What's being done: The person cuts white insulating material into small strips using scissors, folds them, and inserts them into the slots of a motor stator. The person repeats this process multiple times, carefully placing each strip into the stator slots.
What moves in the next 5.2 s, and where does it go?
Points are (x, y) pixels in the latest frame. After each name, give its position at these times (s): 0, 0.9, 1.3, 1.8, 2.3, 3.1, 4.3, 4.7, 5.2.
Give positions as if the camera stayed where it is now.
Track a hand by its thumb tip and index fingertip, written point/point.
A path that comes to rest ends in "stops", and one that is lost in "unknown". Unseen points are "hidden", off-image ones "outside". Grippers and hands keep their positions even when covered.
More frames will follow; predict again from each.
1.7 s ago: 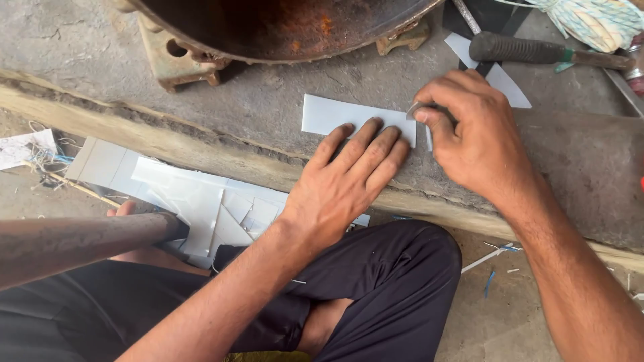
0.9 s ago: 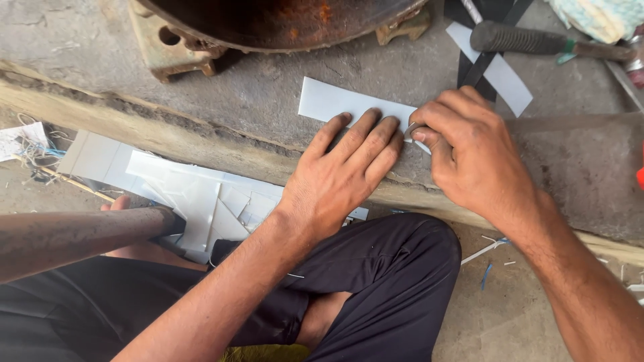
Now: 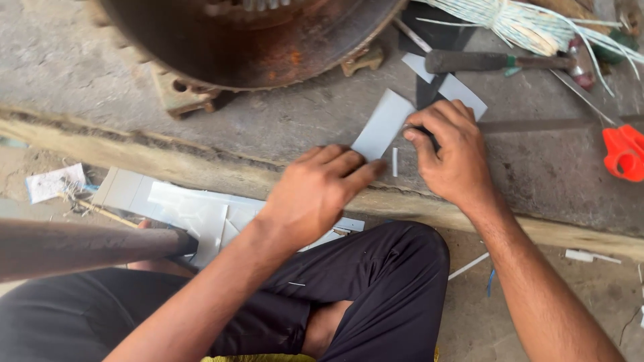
white insulation strip: (376, 133) (344, 118) (348, 120) (349, 125) (347, 123) (348, 121) (345, 121) (344, 120) (330, 134)
long steel ruler: (543, 126) (522, 123) (515, 118) (504, 113) (539, 128) (536, 123) (518, 122) (511, 133) (544, 140)
left hand: (349, 187)/(374, 164) (387, 190)/(391, 138) (383, 192)/(395, 141) (354, 183)/(392, 142) (344, 186)/(390, 139) (348, 178)/(393, 133) (344, 178)/(389, 132) (342, 181)/(374, 132) (348, 182)/(369, 155)
right hand: (410, 131)/(410, 128) (408, 128)/(410, 127) (404, 128)/(400, 125) (414, 124)/(405, 120) (407, 118)/(408, 112) (400, 110)/(403, 101) (403, 108)/(404, 104) (401, 132)/(399, 128) (404, 126)/(409, 118)

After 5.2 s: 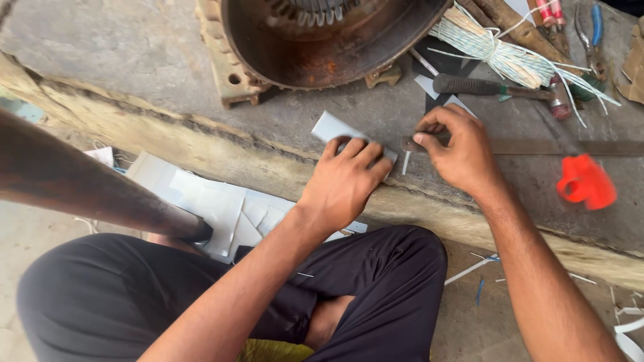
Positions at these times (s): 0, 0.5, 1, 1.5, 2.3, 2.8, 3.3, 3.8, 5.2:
white insulation strip: (352, 139) (347, 222) (335, 221) (334, 213) (320, 77) (310, 67) (317, 60) (313, 45) (305, 36)
long steel ruler: (538, 147) (495, 95) stops
left hand: (365, 182)/(386, 159) (344, 207)/(344, 199) (307, 224)/(324, 209) (314, 218)/(323, 212) (283, 182)/(282, 156) (294, 191)/(295, 167) (298, 194)/(299, 173) (302, 194)/(301, 171) (303, 208)/(299, 185)
right hand: (416, 138)/(420, 131) (358, 211)/(366, 209) (339, 234)/(342, 219) (339, 226)/(335, 203) (310, 44)/(312, 43) (303, 23)/(308, 34) (307, 22)/(312, 34) (302, 36)/(308, 15) (307, 56)/(313, 66)

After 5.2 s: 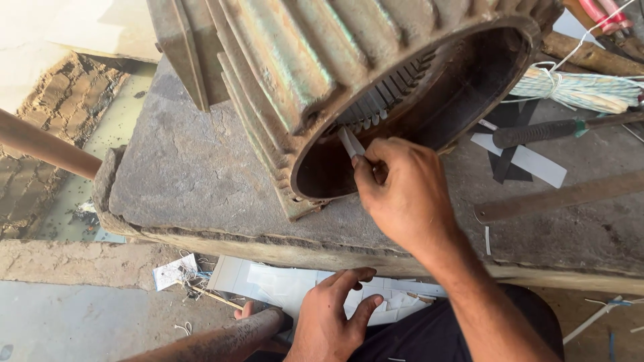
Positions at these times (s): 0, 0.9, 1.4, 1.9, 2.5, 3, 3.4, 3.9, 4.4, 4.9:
white insulation strip: (352, 144) (343, 133) (340, 132) (338, 134) (335, 134) hidden hidden hidden hidden hidden
left hand: (380, 300)/(370, 273) (380, 299)/(368, 273) (377, 299)/(366, 274) (369, 300)/(361, 272) (364, 298)/(356, 270) (373, 299)/(367, 275) (375, 299)/(369, 274) (375, 303)/(368, 280) (374, 300)/(367, 277) (349, 301)/(348, 292)
right hand: (358, 161)/(365, 168) (347, 146)/(348, 140) (349, 183)/(341, 152) (346, 180)/(342, 147) (343, 182)/(339, 146) (338, 86)/(333, 77) (351, 68)/(347, 60) (348, 55)/(344, 47) (342, 61)/(339, 52) (459, 277)/(448, 259)

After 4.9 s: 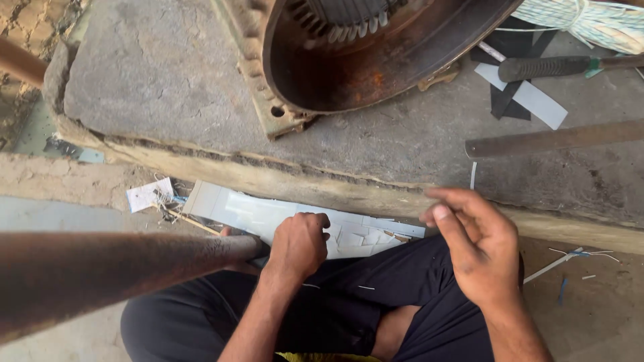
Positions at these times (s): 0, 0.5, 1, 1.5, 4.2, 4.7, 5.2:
left hand: (324, 234)/(324, 226) (334, 249)/(329, 243) (343, 246)/(337, 241) (327, 242)/(328, 237) unknown
right hand: (436, 210)/(428, 193) (429, 260)/(419, 243) (425, 253)/(415, 239) (404, 252)/(397, 237) outside outside unknown

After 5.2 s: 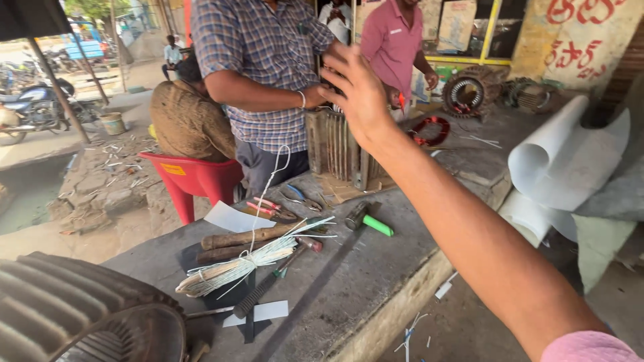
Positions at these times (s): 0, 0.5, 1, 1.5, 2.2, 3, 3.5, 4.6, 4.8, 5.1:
orange-handled scissors: (401, 103) (401, 103) (401, 103) (384, 202) outside outside outside outside outside outside
left hand: (284, 343)/(278, 334) (324, 330)/(316, 324) (331, 357)/(323, 356) (340, 361)/(332, 360) outside outside outside outside stops
right hand: (358, 55)/(339, 50) (346, 249)/(348, 244) (408, 214)/(390, 200) (409, 212)/(405, 209) outside outside outside outside outside outside

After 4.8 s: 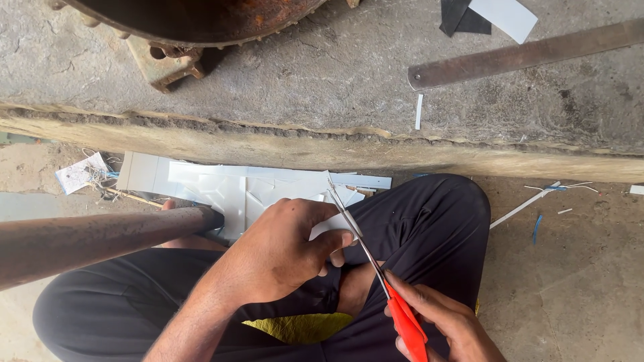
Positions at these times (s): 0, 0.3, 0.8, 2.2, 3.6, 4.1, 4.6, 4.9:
orange-handled scissors: (383, 282) (383, 279) (384, 280) (379, 266) (593, 66) stops
white insulation strip: (328, 230) (327, 230) (325, 226) (307, 236) (337, 285) (355, 297) (358, 322) (362, 331)
left hand: (350, 234)/(348, 239) (351, 233)/(347, 238) (348, 232)/(346, 235) (354, 225)/(348, 236) (349, 247)/(336, 225) (350, 254)/(347, 245) (353, 280)/(352, 265) (359, 284)/(357, 271)
right hand: (400, 335)/(388, 271) (399, 335)/(388, 270) (398, 331)/(390, 272) (388, 317)/(385, 257) (383, 251)/(371, 226) (372, 253)/(367, 244) (379, 280)/(379, 267) (388, 273)/(394, 262)

